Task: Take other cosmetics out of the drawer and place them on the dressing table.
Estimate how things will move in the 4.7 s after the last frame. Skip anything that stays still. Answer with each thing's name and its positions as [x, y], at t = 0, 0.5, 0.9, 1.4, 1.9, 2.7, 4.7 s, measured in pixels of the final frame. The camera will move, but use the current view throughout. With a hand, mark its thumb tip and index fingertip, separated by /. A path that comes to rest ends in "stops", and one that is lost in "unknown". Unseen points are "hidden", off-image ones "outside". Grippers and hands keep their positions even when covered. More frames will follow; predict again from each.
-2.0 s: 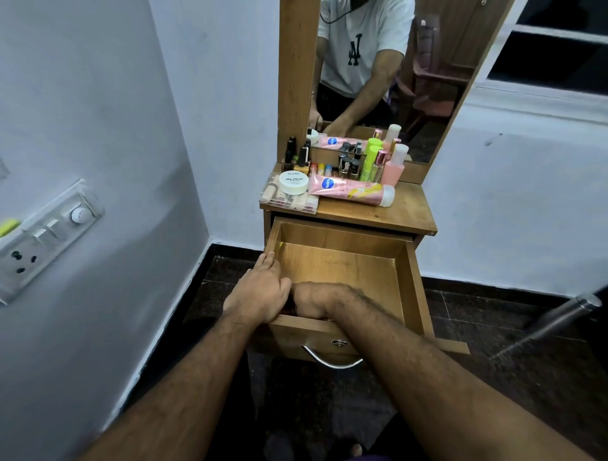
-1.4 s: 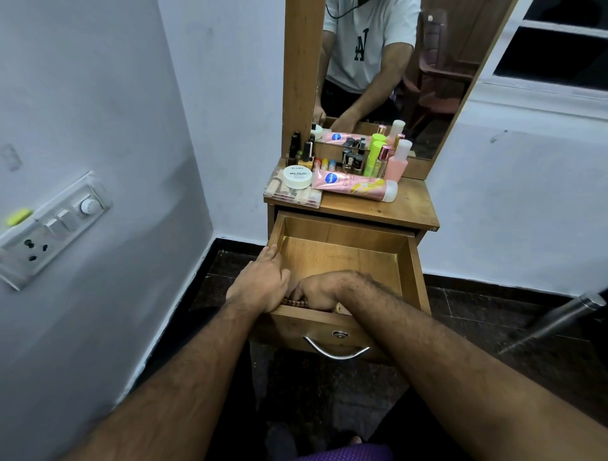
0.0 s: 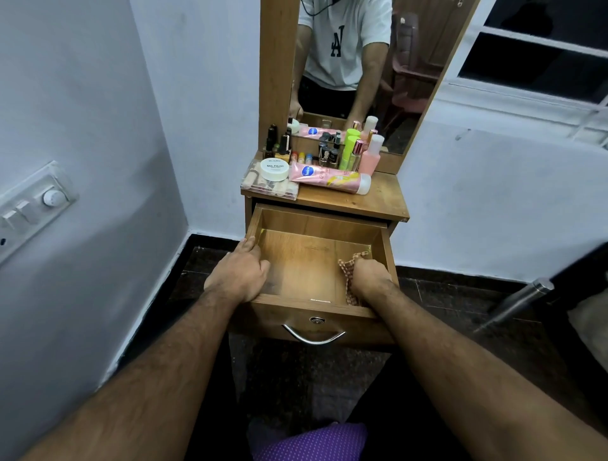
red checkered rag: [350, 276] [353, 283] [348, 276] [336, 281] [352, 242] [372, 232] [396, 179]
left hand: [263, 257]/[258, 244] [264, 257]/[259, 243] [263, 257]/[258, 244] [265, 257]/[259, 239] [310, 234]/[309, 231] [359, 217]/[367, 220] [398, 196]/[401, 176]
right hand: [357, 275]/[354, 275] [362, 266]/[360, 271] [355, 298]/[359, 290] [346, 290]/[346, 281] [354, 258]/[356, 236] [394, 228]/[400, 223] [412, 186]/[415, 185]

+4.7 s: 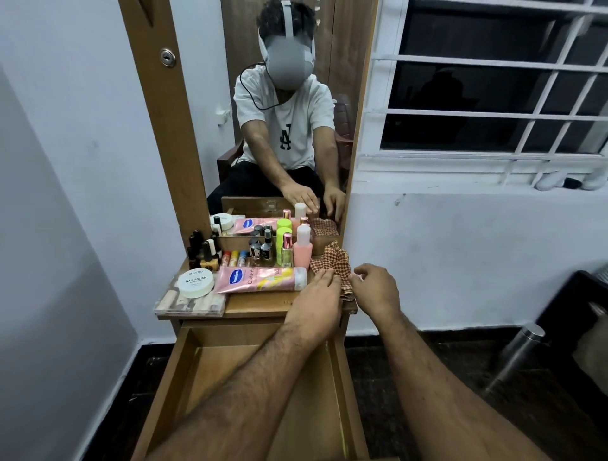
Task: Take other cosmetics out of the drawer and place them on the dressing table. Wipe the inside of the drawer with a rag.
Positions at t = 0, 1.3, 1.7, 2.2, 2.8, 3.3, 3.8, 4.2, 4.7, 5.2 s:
black nail polish bottle: [193, 258] [193, 258] [193, 258] [195, 254] [193, 254] [178, 241] [204, 314] [229, 368] [225, 365] [224, 361]
yellow nail polish bottle with black cap: [209, 259] [209, 259] [209, 259] [206, 256] [204, 257] [200, 241] [227, 301] [254, 367] [249, 363] [238, 360]
left hand: [335, 292]/[336, 266] [179, 272]/[177, 259] [190, 260]/[186, 253] [199, 264]/[192, 259] [198, 264]/[191, 260] [183, 246]/[176, 241] [208, 323]/[202, 315] [231, 375]/[231, 370] [224, 370]/[224, 353] [228, 372]/[224, 375]
right hand: [352, 272]/[357, 268] [221, 276]/[225, 267] [219, 258]/[216, 258] [210, 264]/[214, 263] [209, 266]/[211, 263] [206, 248]/[207, 245] [229, 308]/[234, 303] [258, 376]/[258, 370] [253, 374]/[253, 367] [245, 373]/[244, 367]

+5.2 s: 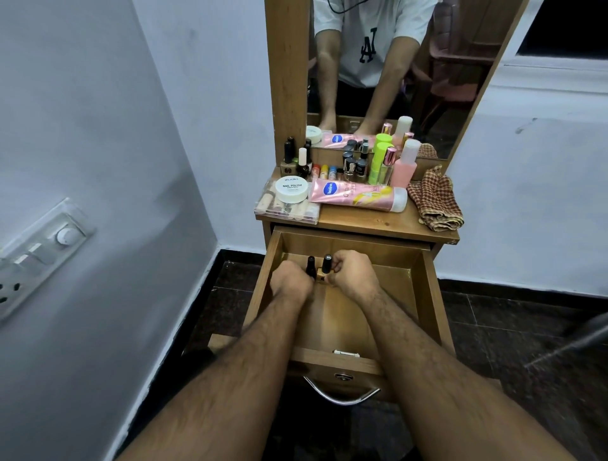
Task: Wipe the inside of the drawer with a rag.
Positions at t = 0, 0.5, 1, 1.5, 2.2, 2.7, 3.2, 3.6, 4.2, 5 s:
black nail polish bottle: [311, 268] [293, 252] [287, 249] stops
yellow nail polish bottle with black cap: [325, 269] [306, 253] [302, 251] [300, 250] [300, 244] stops
beige nail polish bottle with black cap: [288, 162] [288, 162] [288, 162] [288, 162] [288, 162] [288, 162] [288, 166] [285, 157] [301, 209] [307, 274]
dark nail polish bottle with white cap: [302, 162] [302, 162] [302, 162] [302, 162] [302, 162] [302, 162] [301, 162] [296, 155] [319, 204] [322, 275]
left hand: [313, 278]/[309, 280] [309, 268]/[305, 262] [305, 265]/[305, 258] [303, 265]/[304, 256] [279, 190]/[279, 184] [284, 163]/[279, 152] [290, 167]/[282, 158] [287, 164]/[281, 154] [297, 223]/[296, 207] [299, 268]/[305, 261]
right hand: [330, 281]/[332, 275] [310, 262]/[308, 257] [308, 259]/[309, 252] [307, 257]/[309, 251] [312, 195]/[317, 197] [307, 166]/[310, 163] [298, 170]/[306, 165] [295, 164]/[301, 160] [318, 217]/[323, 208] [323, 287]/[327, 281]

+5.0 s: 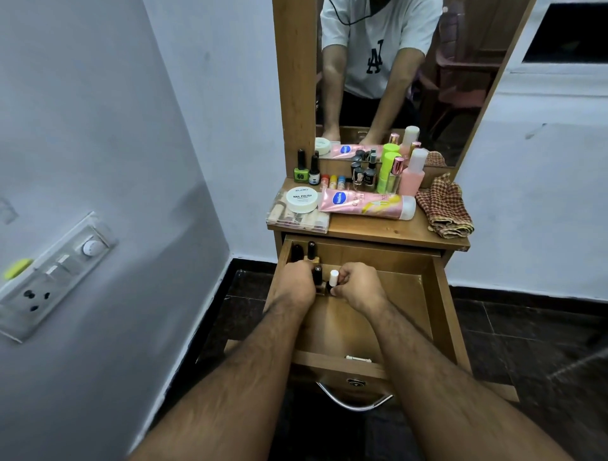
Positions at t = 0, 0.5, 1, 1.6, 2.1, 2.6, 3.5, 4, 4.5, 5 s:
beige nail polish bottle with black cap: [318, 282] [311, 280] [301, 270] [299, 263] stops
dark nail polish bottle with white cap: [333, 282] [325, 280] [316, 270] [312, 263] stops
green nail polish bottle with black cap: [301, 168] [301, 168] [301, 168] [301, 168] [301, 168] [301, 168] [299, 168] [308, 179] [325, 275] [322, 294]
black nail polish bottle with white label: [314, 171] [314, 171] [314, 171] [314, 171] [314, 171] [314, 171] [312, 170] [325, 182] [340, 279] [343, 298]
left hand: [310, 276]/[315, 269] [310, 285]/[313, 280] [291, 271]/[304, 273] [292, 265]/[307, 262] [295, 256]/[304, 256] [285, 167]/[283, 157] [298, 175]/[297, 165] [305, 191]/[307, 172] [322, 282]/[323, 268] [316, 300]/[318, 282]
right hand: [334, 295]/[338, 288] [329, 293]/[331, 285] [323, 283]/[320, 277] [317, 273]/[316, 270] [325, 266]/[326, 266] [325, 172]/[324, 174] [308, 173]/[313, 168] [321, 190]/[325, 181] [336, 287]/[338, 278] [340, 309]/[344, 300]

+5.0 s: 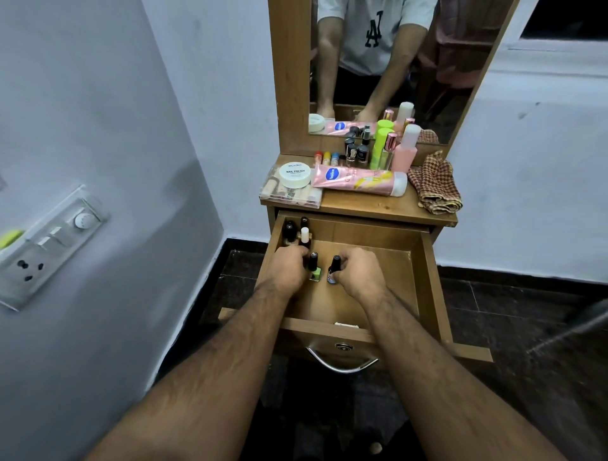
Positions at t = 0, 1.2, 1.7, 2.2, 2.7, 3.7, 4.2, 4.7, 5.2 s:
green nail polish bottle with black cap: [313, 268] [294, 264] [292, 251] [290, 249] [290, 250] hidden hidden [288, 245] [288, 245]
black nail polish bottle with white label: [333, 271] [332, 270] [329, 270] [321, 261] [304, 251] stops
left hand: [308, 273]/[310, 257] [297, 253]/[288, 243] [294, 240]/[281, 232] [285, 239]/[279, 228] [284, 238]/[282, 230] [299, 221]/[298, 213] [308, 204]/[305, 196] [300, 143]/[298, 137] [323, 155]/[308, 157]
right hand: [331, 282]/[334, 274] [332, 275]/[334, 265] [328, 277]/[331, 268] [318, 269]/[321, 258] [305, 259]/[306, 251] [329, 231]/[332, 231] [358, 213]/[361, 214] [347, 151]/[347, 150] [338, 153]/[329, 154]

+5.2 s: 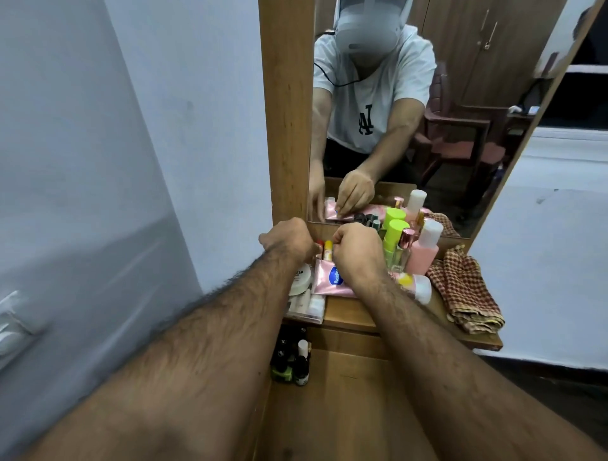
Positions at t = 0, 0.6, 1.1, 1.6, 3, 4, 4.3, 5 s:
red lip balm tube: [318, 251] [318, 251] [321, 225] [292, 226] [285, 207] [338, 371] [338, 383] [335, 396]
yellow and blue lip balm tubes: [330, 250] [328, 251] [328, 248] hidden [318, 207] [366, 373] [361, 374] [364, 391]
left hand: [325, 246]/[306, 247] [329, 248]/[316, 254] [323, 229]/[316, 242] [293, 230]/[288, 231] [286, 210]/[279, 211] [340, 372]/[329, 372] [338, 383]/[326, 386] [335, 418]/[328, 409]
right hand: [343, 247]/[333, 248] [338, 248]/[330, 251] [335, 250]/[329, 248] [326, 241]/[326, 237] [307, 214]/[316, 202] [352, 386]/[365, 378] [351, 376]/[365, 376] [370, 400]/[380, 405]

